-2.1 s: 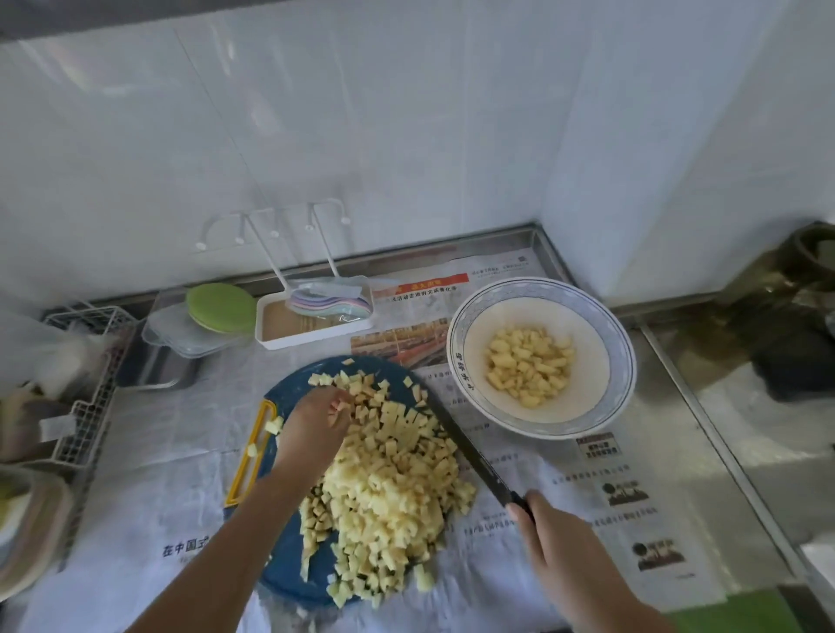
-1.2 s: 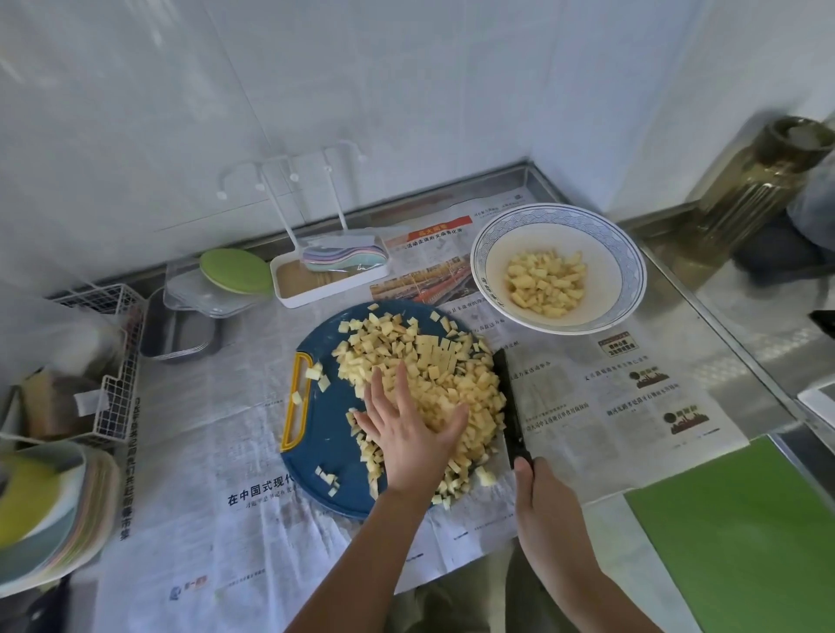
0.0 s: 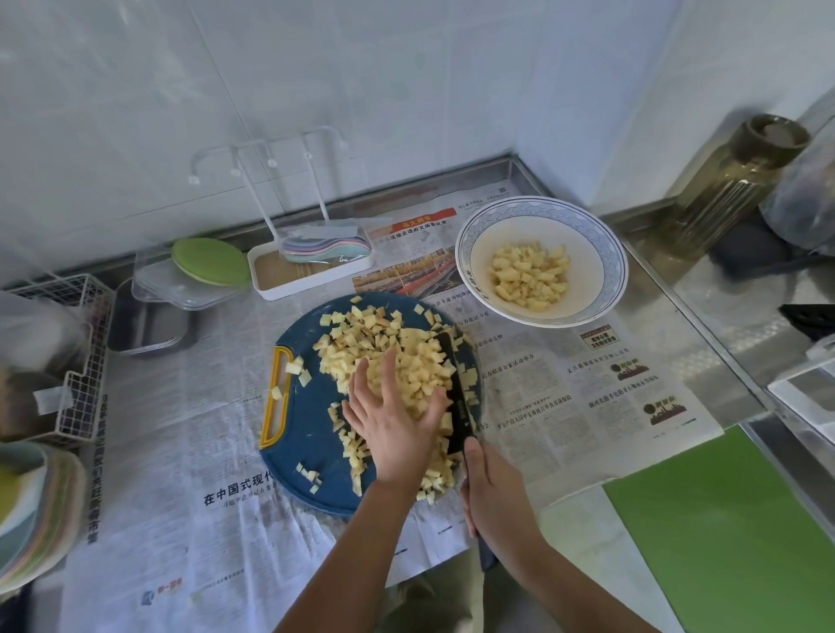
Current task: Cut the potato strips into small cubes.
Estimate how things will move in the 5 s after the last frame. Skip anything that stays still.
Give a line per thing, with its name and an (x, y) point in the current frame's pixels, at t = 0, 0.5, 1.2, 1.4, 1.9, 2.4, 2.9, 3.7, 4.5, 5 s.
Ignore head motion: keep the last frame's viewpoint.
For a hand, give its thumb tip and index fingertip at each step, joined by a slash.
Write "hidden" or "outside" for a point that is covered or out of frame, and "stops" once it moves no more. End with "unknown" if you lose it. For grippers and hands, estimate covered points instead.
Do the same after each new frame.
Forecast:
black kitchen knife: (462, 418) (419, 412) (422, 366) (454, 325) (589, 255) (589, 255) (616, 235) (509, 414) (514, 442) (537, 439)
diced potato cubes: (398, 378) (387, 363) (380, 323) (405, 285) (552, 230) (391, 363) stops
left hand: (437, 383)/(392, 350) (405, 358)/(382, 336) (399, 315)/(373, 295) (431, 273)/(404, 254) (563, 204)/(531, 204) (575, 203)/(563, 184) (526, 211)/(523, 237) (422, 423)/(380, 361) (415, 434)/(417, 420) (462, 428)/(470, 394)
right hand: (467, 439)/(462, 479) (426, 421)/(422, 453) (430, 381)/(433, 419) (464, 341)/(468, 381) (597, 260)/(588, 297) (599, 258)/(584, 292) (626, 254)/(617, 292) (512, 456)/(514, 474) (525, 487)/(530, 517) (554, 487)/(556, 521)

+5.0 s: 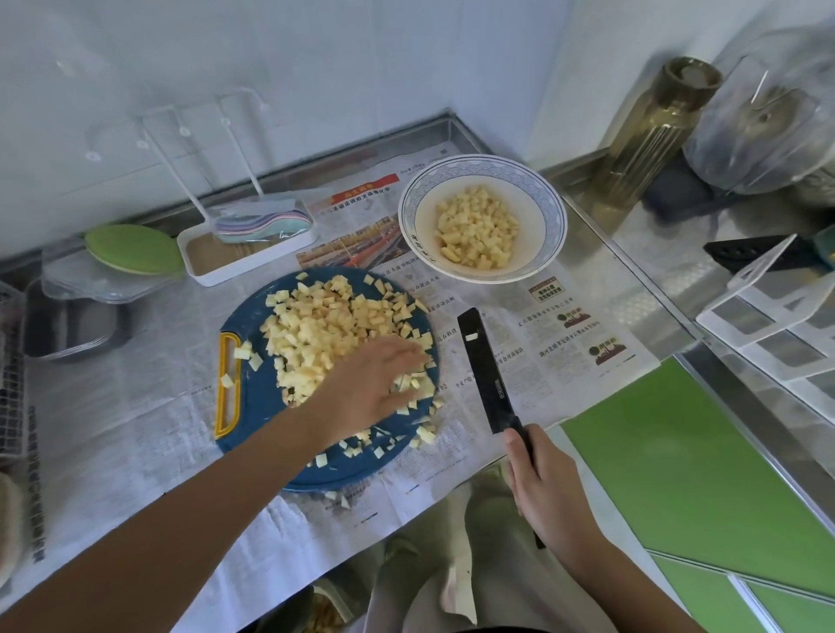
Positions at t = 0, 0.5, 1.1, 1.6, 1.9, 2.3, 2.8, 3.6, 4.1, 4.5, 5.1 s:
black kitchen knife: (491, 390) (495, 396) (493, 391) (491, 388) (484, 393) (441, 391) (385, 389) (356, 393) (369, 367) (443, 275) (538, 212)
diced potato cubes: (339, 339) (345, 342) (345, 342) (345, 342) (345, 342) (344, 348) (324, 343) (313, 340) (317, 315) (401, 213) (467, 194)
left hand: (419, 390)/(425, 357) (421, 445)/(439, 426) (419, 413)/(429, 388) (434, 416)/(428, 402) (379, 382)/(376, 372) (338, 356)/(304, 328) (359, 343)/(317, 317) (334, 330)/(308, 318) (339, 306)/(309, 293) (425, 208)/(397, 189) (521, 159)/(508, 128)
right hand: (508, 432)/(513, 463) (508, 443)/(515, 473) (506, 434)/(513, 464) (504, 427)/(511, 456) (498, 423)/(490, 457) (452, 414)/(437, 444) (393, 409)/(387, 442) (363, 414)/(359, 441) (382, 391)/(381, 415) (452, 293)/(451, 335) (551, 222)/(549, 260)

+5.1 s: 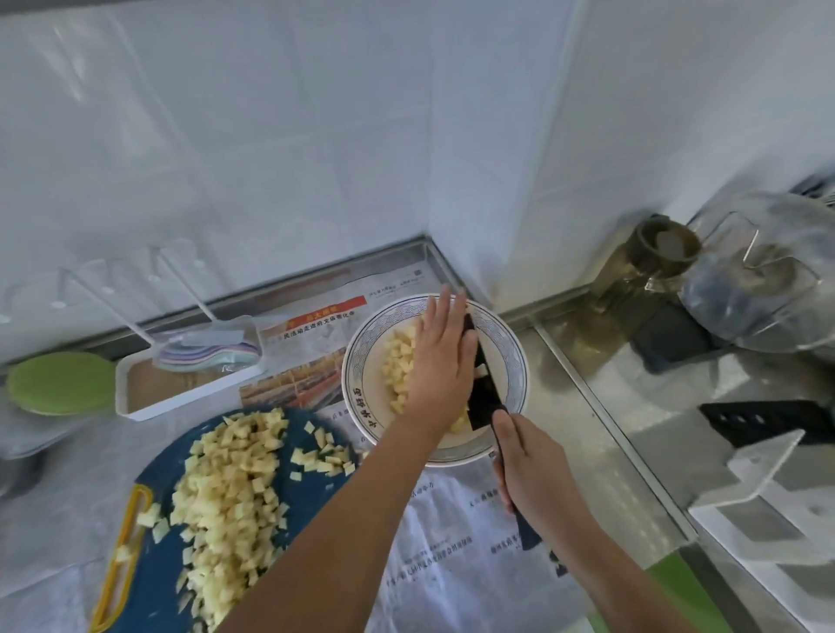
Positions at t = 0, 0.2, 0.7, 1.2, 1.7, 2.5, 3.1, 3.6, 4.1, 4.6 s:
black kitchen knife: (484, 394) (480, 394) (470, 385) (377, 508) (375, 478) (329, 473) (266, 539) (245, 563) (276, 529) (469, 391)
diced potato cubes: (407, 368) (407, 368) (407, 368) (407, 368) (226, 558) (221, 555) (204, 521) (167, 532) (187, 489) (432, 334)
left hand: (471, 327)/(460, 288) (472, 329)/(466, 292) (412, 335)/(409, 358) (239, 443)/(238, 421) (206, 506)/(176, 479) (220, 490)/(179, 464) (251, 489)/(213, 460) (220, 483)/(209, 479) (245, 438)/(237, 428) (450, 312)/(434, 312)
right hand: (496, 411)/(494, 454) (491, 412)/(492, 457) (487, 416)/(488, 462) (395, 554)/(411, 560) (392, 514)/(402, 519) (339, 505)/(359, 515) (274, 572)/(276, 601) (256, 600)/outside (277, 574)/(284, 607) (480, 415)/(474, 456)

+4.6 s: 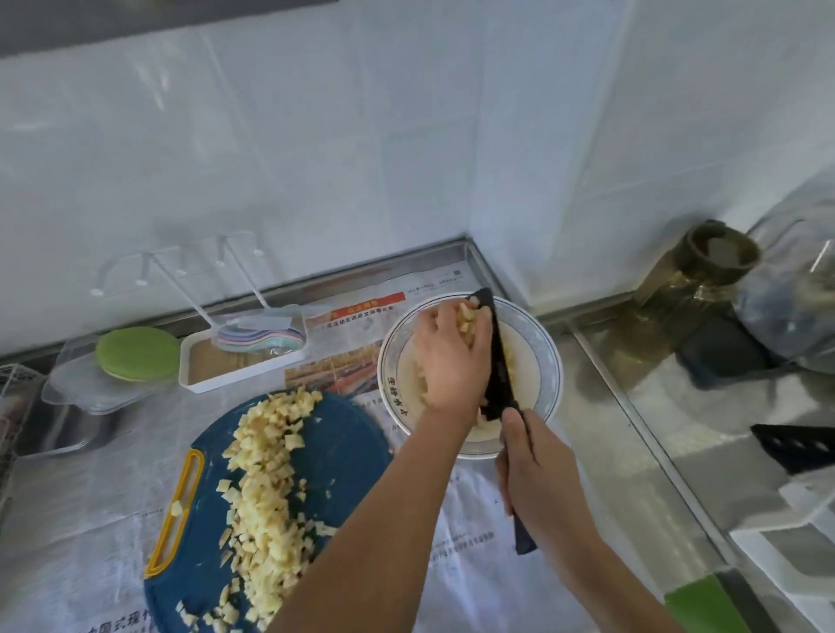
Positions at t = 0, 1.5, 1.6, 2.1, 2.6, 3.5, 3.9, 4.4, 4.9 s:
black kitchen knife: (498, 385) (355, 431) (348, 416) (324, 402) (296, 443) (283, 494) (285, 476) (479, 374) (513, 375)
diced potato cubes: (465, 326) (250, 545) (250, 545) (251, 518) (257, 493) (244, 448) (253, 422) (444, 311) (275, 547)
left hand: (485, 309)/(469, 309) (277, 428)/(280, 416) (254, 442)/(241, 424) (227, 463)/(207, 444) (233, 446)/(214, 434) (261, 439)/(230, 428) (261, 412)/(226, 400) (472, 304)/(440, 284) (499, 304)/(481, 268)
right hand: (508, 409)/(500, 448) (377, 466)/(388, 465) (361, 445)/(380, 432) (355, 444)/(365, 435) (316, 458)/(334, 461) (295, 513)/(304, 542) (300, 500)/(313, 536) (489, 385)/(483, 419) (528, 391)/(520, 421)

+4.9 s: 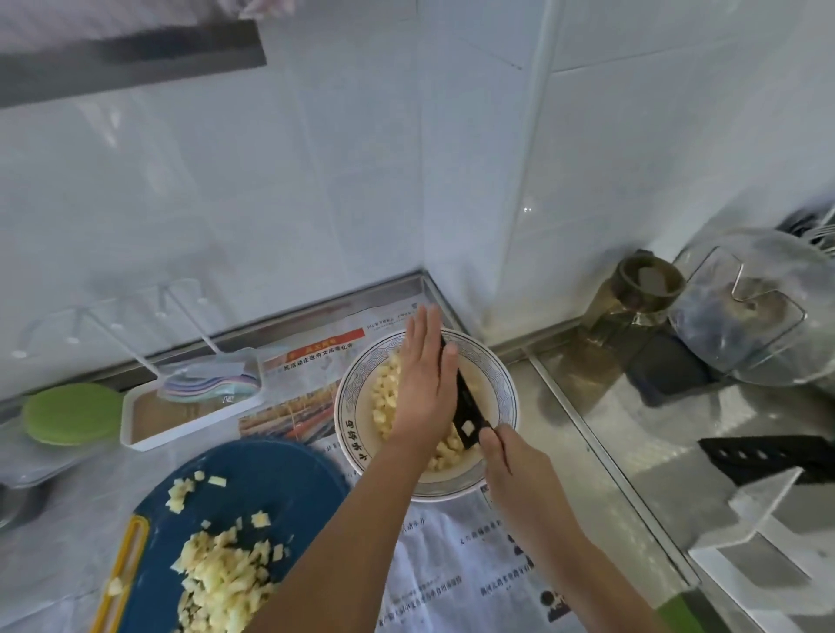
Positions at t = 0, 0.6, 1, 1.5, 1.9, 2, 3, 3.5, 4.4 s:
black kitchen knife: (467, 412) (474, 383) (468, 404) (419, 464) outside outside outside outside outside
diced potato cubes: (391, 398) (391, 398) (391, 398) (391, 398) (391, 398) (391, 398) (391, 398) (391, 398) (224, 610)
left hand: (450, 341)/(432, 306) (441, 370)/(410, 331) (398, 368)/(395, 329) (302, 397)/(312, 385) (153, 559)/(165, 531) (130, 598)/(143, 563) outside outside outside/(105, 621)
right hand: (483, 427)/(477, 459) (490, 407)/(476, 443) (487, 431)/(477, 468) (456, 495)/(472, 540) outside outside outside outside outside

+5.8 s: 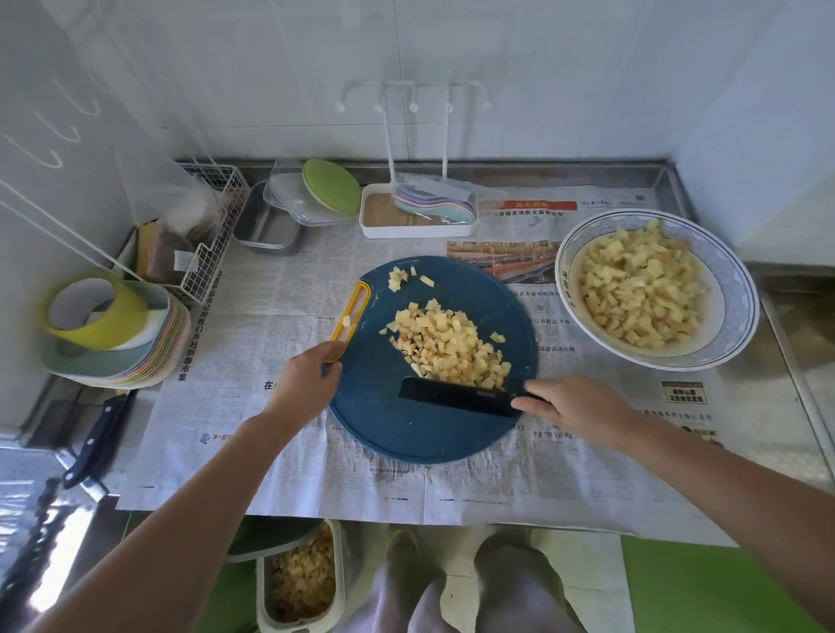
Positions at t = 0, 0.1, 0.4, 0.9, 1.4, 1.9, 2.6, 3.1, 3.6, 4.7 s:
black kitchen knife: (475, 399) (471, 392) (521, 368) (483, 397) (501, 375) (524, 371) (501, 328) (458, 335) (473, 322) (756, 269)
diced potato cubes: (447, 347) (446, 344) (451, 356) (443, 354) (443, 356) (446, 355) (454, 358) (440, 330) (448, 293) (663, 244)
left hand: (333, 361)/(342, 340) (339, 361)/(343, 334) (377, 362)/(370, 325) (372, 364)/(367, 324) (375, 305)/(373, 274) (425, 287)/(438, 284) (420, 311)/(404, 287) (459, 304)/(432, 280) (462, 281)/(462, 276) (751, 295)/(780, 265)
right hand: (516, 405)/(537, 413) (513, 396)/(537, 404) (536, 413)/(537, 422) (473, 428)/(481, 429) (493, 411)/(511, 400) (519, 421)/(525, 416) (529, 345)/(523, 384) (466, 352)/(476, 373) (477, 343)/(482, 375) (773, 295)/(727, 333)

